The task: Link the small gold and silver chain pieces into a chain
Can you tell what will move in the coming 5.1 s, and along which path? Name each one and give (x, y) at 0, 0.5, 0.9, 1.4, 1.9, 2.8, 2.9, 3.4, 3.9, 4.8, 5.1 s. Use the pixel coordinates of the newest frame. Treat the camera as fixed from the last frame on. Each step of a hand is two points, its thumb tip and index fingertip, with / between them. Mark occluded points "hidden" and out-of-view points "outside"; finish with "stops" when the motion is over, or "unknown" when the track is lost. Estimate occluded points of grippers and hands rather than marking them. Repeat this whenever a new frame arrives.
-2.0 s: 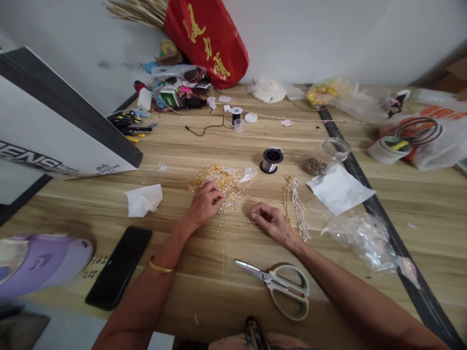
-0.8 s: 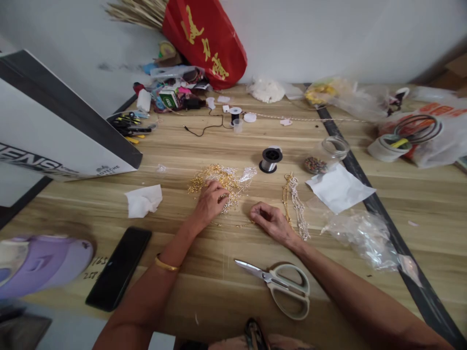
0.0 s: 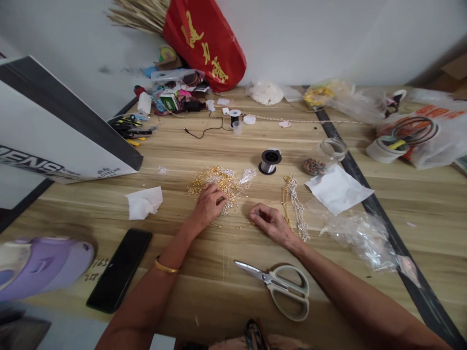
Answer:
left hand: (227, 199)/(227, 201) (226, 198)/(229, 198) (226, 198)/(229, 198) (225, 198)/(227, 199) (229, 198)/(229, 202) (224, 197)/(223, 199) (224, 198)/(223, 200) (224, 198)/(225, 197) (225, 198)/(226, 198) (226, 198)/(228, 197) (220, 196)/(222, 191)

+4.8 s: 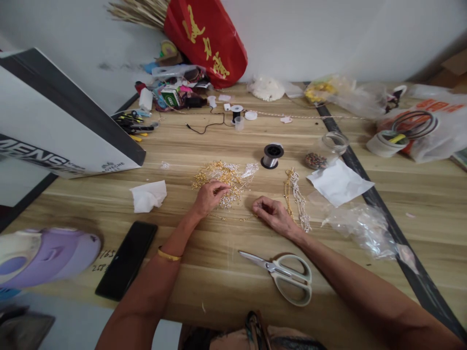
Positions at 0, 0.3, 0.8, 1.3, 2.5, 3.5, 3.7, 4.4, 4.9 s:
small silver chain piece: (230, 188) (222, 184) (207, 178) hidden hidden hidden hidden hidden hidden
left hand: (230, 191)/(231, 189) (225, 188)/(226, 183) (208, 180)/(207, 177) (191, 177)/(193, 167) (219, 196)/(220, 197) (219, 193)/(219, 195) (222, 191)/(224, 192) (219, 189)/(221, 190) (220, 188)/(220, 188)

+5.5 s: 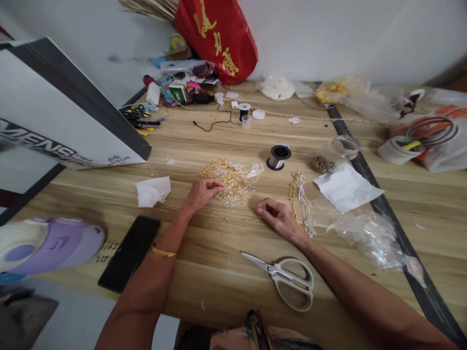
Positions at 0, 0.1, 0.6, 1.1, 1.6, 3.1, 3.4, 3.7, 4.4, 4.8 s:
left hand: (225, 189)/(225, 188) (225, 189)/(226, 189) (229, 195)/(230, 195) (224, 190)/(226, 192) (229, 199)/(228, 198) (222, 192)/(225, 192) (222, 192)/(225, 193) (223, 197)/(224, 198) (220, 193)/(220, 195) (219, 194)/(217, 198)

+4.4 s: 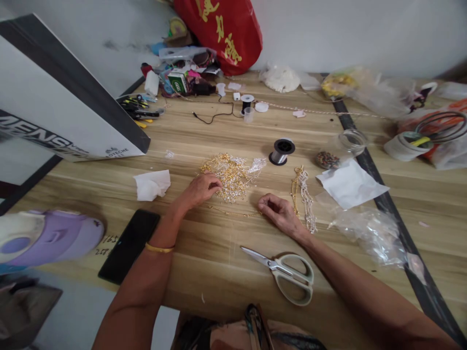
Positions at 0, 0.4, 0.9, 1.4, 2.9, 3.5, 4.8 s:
left hand: (221, 187)/(221, 190) (220, 189)/(218, 192) (223, 189)/(224, 191) (223, 188)/(222, 191) (219, 189)/(221, 191) (219, 193)/(220, 196) (210, 182)/(220, 186)

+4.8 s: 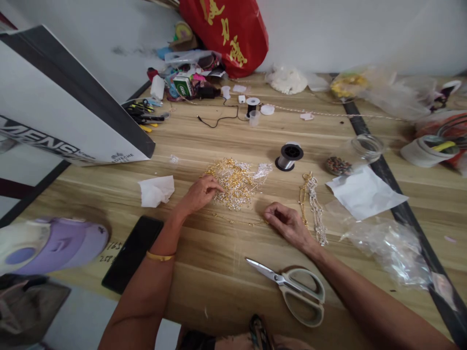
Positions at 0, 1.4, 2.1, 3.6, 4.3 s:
left hand: (214, 189)/(224, 194) (212, 189)/(222, 192) (221, 196)/(224, 196) (214, 195)/(216, 195) (211, 196)/(213, 198)

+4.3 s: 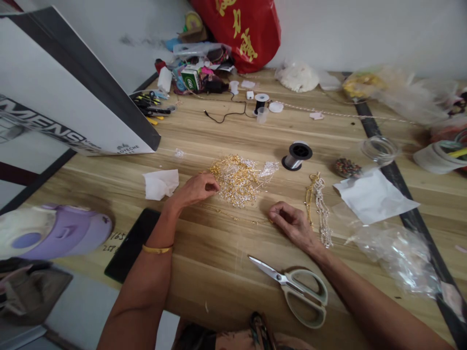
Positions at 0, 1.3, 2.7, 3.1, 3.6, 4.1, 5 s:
left hand: (215, 191)/(218, 193) (218, 185)/(221, 185) (223, 189)/(224, 189) (223, 189)/(223, 190) (224, 189)/(223, 191) (224, 189)/(223, 192) (228, 190)/(228, 194)

